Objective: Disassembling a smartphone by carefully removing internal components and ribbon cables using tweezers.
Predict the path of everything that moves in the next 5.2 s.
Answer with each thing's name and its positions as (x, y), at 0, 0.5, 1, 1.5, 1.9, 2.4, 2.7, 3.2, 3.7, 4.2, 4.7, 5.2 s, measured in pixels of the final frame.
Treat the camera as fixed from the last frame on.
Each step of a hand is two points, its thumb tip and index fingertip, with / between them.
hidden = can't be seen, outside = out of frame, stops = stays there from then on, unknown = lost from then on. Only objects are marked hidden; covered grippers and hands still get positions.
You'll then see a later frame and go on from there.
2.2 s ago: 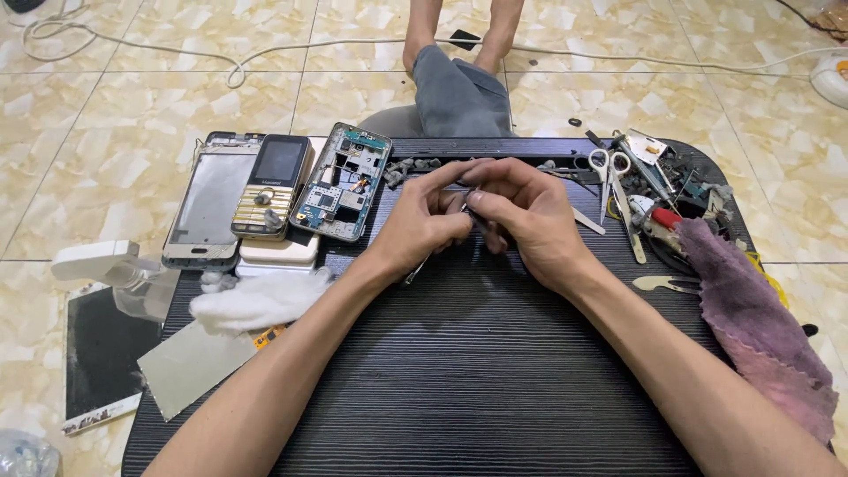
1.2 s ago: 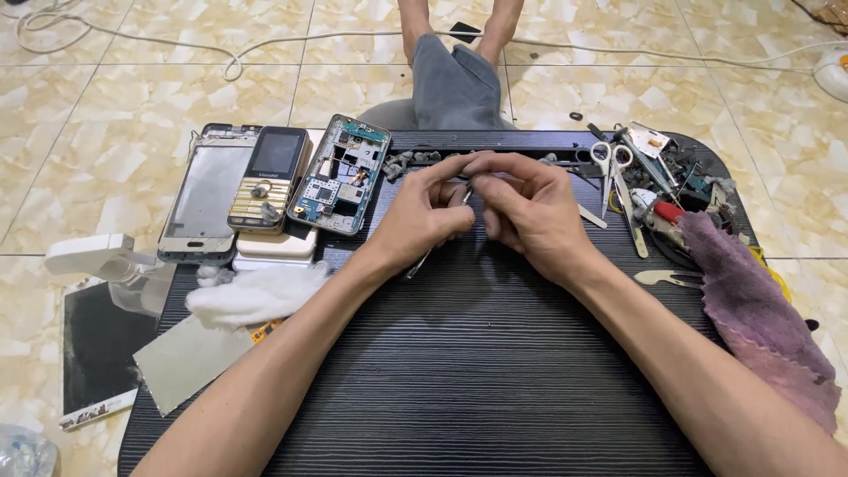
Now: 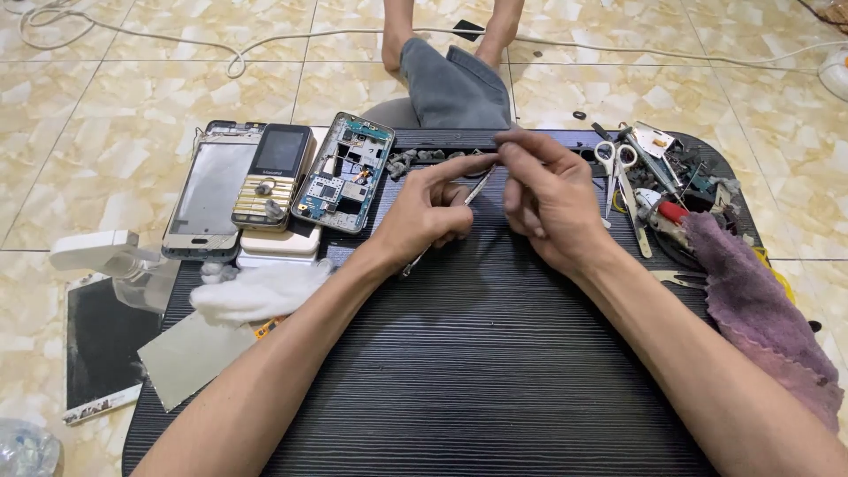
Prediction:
curved-tip metal tweezers: (606, 223) (606, 223) (606, 223) (606, 223) (606, 223) (606, 223) (606, 223) (550, 187) (519, 195) (532, 184) stops
left hand: (465, 223)/(493, 159) (465, 221)/(497, 160) (465, 222)/(493, 156) (465, 238)/(504, 169) (465, 239)/(507, 160) (465, 235)/(505, 155) (460, 229)/(488, 146) (462, 220)/(481, 132) (462, 222)/(484, 134) (465, 228)/(493, 143) (467, 226)/(490, 139) (468, 221)/(477, 138)
right hand: (512, 149)/(504, 132) (485, 173)/(475, 156) (472, 178)/(463, 162) (477, 177)/(465, 158) (477, 184)/(467, 165) (476, 183)/(467, 163) (509, 164)/(499, 147) (536, 176)/(547, 156) (492, 188)/(484, 181) (498, 182)/(482, 188) stops

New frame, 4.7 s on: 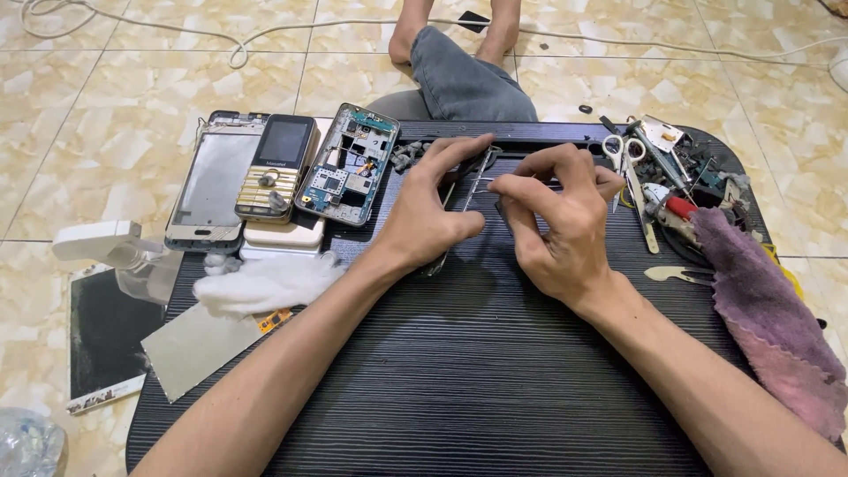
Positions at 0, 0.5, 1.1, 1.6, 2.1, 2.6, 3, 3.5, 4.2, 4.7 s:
right hand: (505, 180)/(486, 184) (506, 181)/(489, 188) (517, 185)/(489, 187) (515, 189)/(490, 192) (502, 185)/(492, 197) (504, 180)/(489, 188) (505, 183)/(486, 193) (504, 179)/(488, 192) (502, 183)/(488, 202) (503, 183)/(494, 209)

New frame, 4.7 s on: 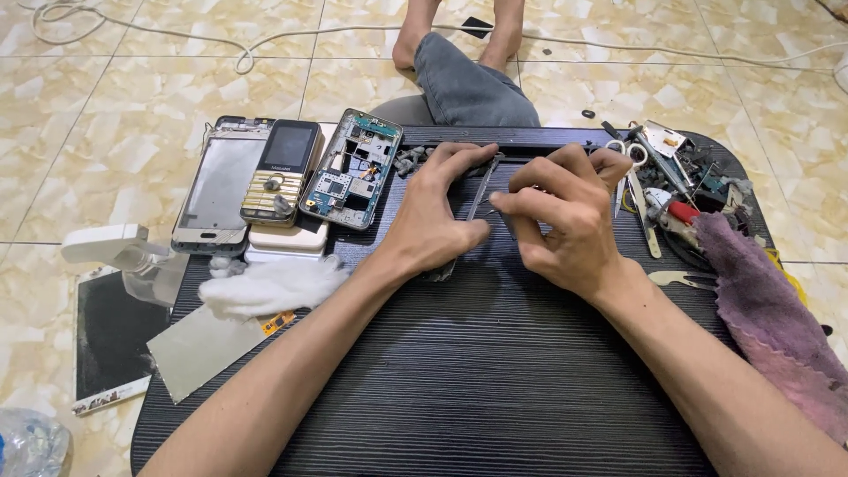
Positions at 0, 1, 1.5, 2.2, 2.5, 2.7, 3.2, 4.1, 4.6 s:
curved-tip metal tweezers: (538, 193) (533, 201) (532, 200) (536, 201) stops
left hand: (471, 228)/(497, 149) (462, 243)/(519, 175) stops

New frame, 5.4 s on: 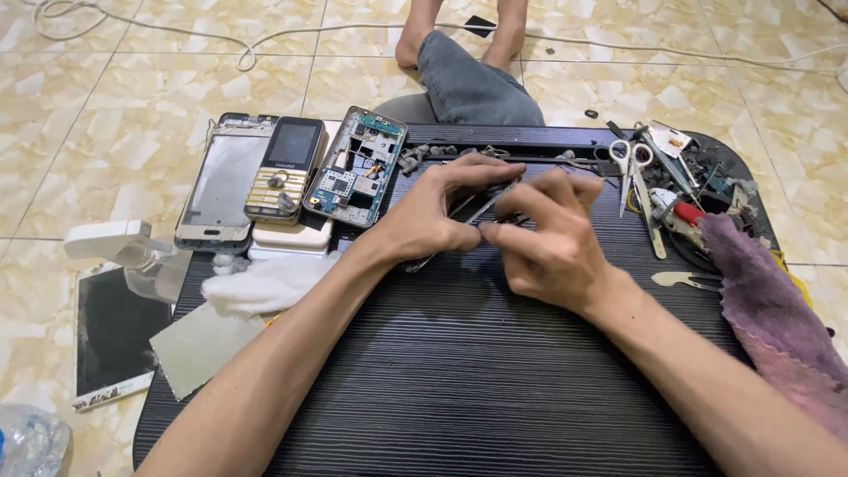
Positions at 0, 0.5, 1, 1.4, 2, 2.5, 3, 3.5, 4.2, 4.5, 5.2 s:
curved-tip metal tweezers: (522, 219) (541, 204) (542, 205) (542, 205) (548, 203) (537, 208) stops
right hand: (503, 213)/(485, 237) (511, 198)/(490, 214) (511, 197)/(494, 216) (510, 199)/(497, 218) (515, 195)/(497, 211) (504, 202)/(489, 217) (504, 200)/(489, 217) (506, 202)/(492, 217) (500, 196)/(481, 211) (501, 194)/(486, 197) (498, 194)/(489, 199)

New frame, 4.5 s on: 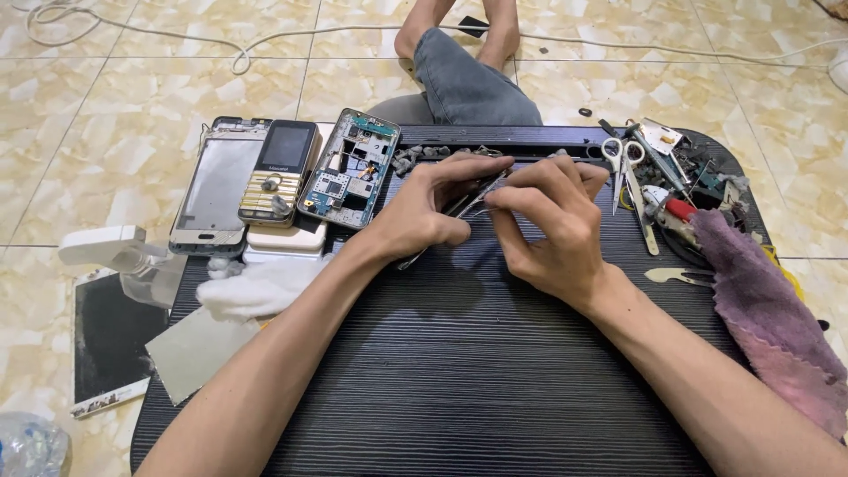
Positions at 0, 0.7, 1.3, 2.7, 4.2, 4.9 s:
curved-tip metal tweezers: (529, 199) (528, 202) (531, 203) (530, 202) (522, 194) (514, 207)
left hand: (458, 239)/(511, 164) (457, 239)/(510, 164) (455, 240)/(509, 167) (456, 239)/(510, 163) (468, 229)/(503, 140) (459, 226)/(498, 132)
right hand: (495, 193)/(480, 196) (491, 193)/(482, 199) (492, 199)/(483, 211) (492, 194)/(486, 206) (500, 184)/(487, 170) (485, 192)/(481, 187)

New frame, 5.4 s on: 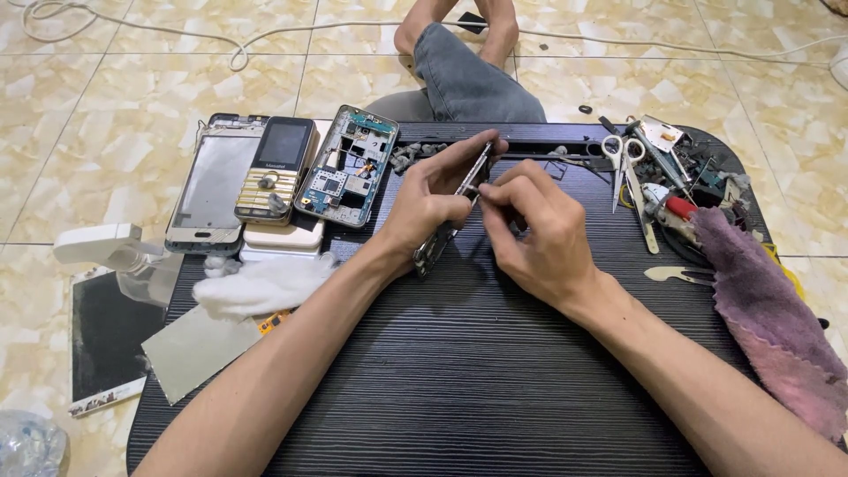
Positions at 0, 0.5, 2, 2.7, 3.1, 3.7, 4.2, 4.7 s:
left hand: (455, 221)/(495, 128) (460, 226)/(496, 135) (470, 229)/(503, 138) (473, 228)/(503, 138) (473, 224)/(496, 135) stops
right hand: (482, 192)/(483, 194) (484, 192)/(484, 197) (493, 196)/(490, 200) (492, 201)/(493, 192) (501, 188)/(488, 177) (493, 187)/(490, 188) stops

